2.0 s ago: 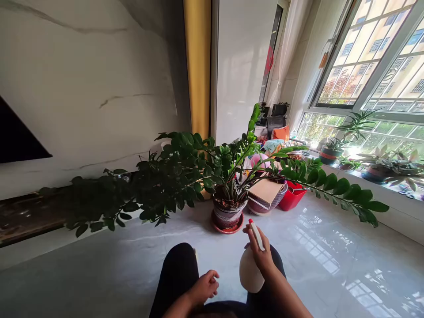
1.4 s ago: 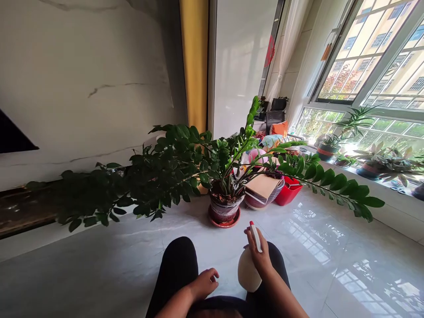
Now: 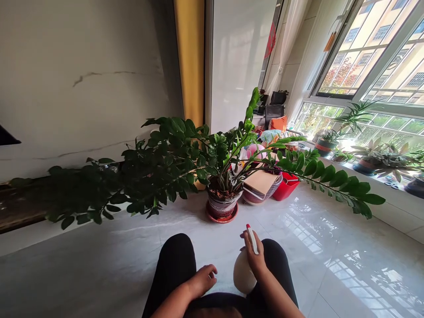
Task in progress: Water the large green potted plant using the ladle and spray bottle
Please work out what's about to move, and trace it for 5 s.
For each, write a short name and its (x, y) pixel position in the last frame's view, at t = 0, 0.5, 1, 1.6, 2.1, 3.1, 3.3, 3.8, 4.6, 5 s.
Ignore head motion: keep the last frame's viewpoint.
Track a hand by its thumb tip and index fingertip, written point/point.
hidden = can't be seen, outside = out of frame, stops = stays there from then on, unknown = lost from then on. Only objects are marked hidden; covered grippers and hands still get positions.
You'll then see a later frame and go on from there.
white spray bottle with red nozzle: (245, 265) (245, 270) (247, 258) (248, 255) (259, 232) (250, 198) (254, 201) (255, 203) (257, 208) (260, 212)
left hand: (213, 282)/(216, 276) (213, 281)/(217, 277) (214, 283)/(218, 277) (211, 267)/(215, 258) (179, 242)/(179, 232) unknown
right hand: (245, 233)/(242, 235) (248, 233)/(245, 238) (249, 230)/(246, 230) (246, 227)/(243, 228) (249, 203)/(249, 209) (245, 185)/(246, 190) (248, 183)/(248, 188) (248, 186)/(250, 190) (250, 191)/(251, 194) (252, 193)/(254, 197)

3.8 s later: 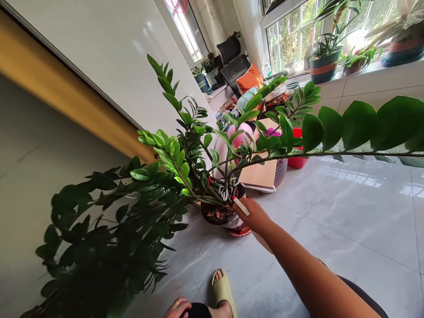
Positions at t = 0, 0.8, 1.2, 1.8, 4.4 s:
white spray bottle with red nozzle: (256, 230) (264, 234) (271, 240) (277, 251) hidden
right hand: (235, 205)/(239, 212) (242, 209)/(247, 215) (247, 211)/(253, 217) (249, 216)/(253, 222) outside

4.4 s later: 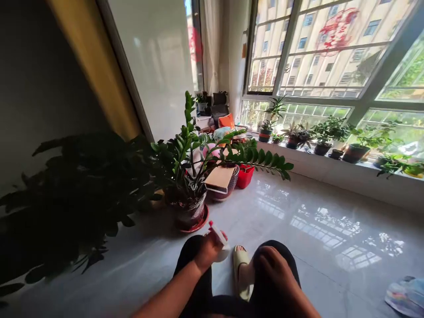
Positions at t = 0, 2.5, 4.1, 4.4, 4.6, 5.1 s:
white spray bottle with red nozzle: hidden hidden hidden (212, 225) (219, 230) (223, 245)
red plastic bucket: (244, 176) hidden (249, 194) (248, 201) stops

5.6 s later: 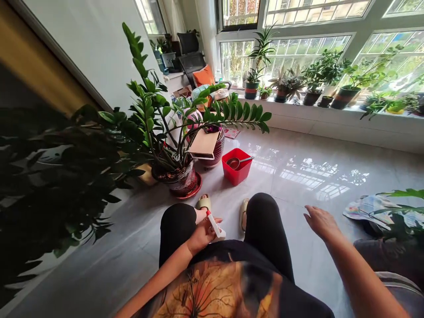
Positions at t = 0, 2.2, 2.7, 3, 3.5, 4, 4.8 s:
white spray bottle with red nozzle: (213, 226) hidden hidden (159, 222) (158, 223) (150, 228) (148, 231)
metal ladle: (237, 163) hidden (234, 160) (237, 157) (218, 156) (171, 182) (151, 176)

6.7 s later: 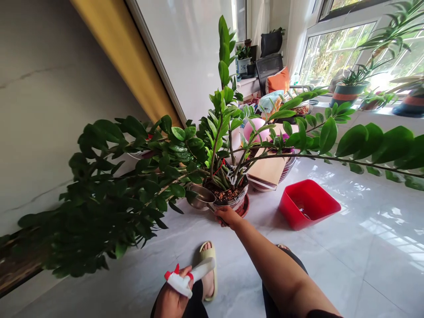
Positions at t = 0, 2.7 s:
white spray bottle with red nozzle: (190, 276) (202, 273)
metal ladle: (201, 198) (286, 202)
left hand: (190, 281)/(192, 270) (204, 275)/(207, 268)
right hand: (213, 215)/(217, 216) (317, 231)/(316, 228)

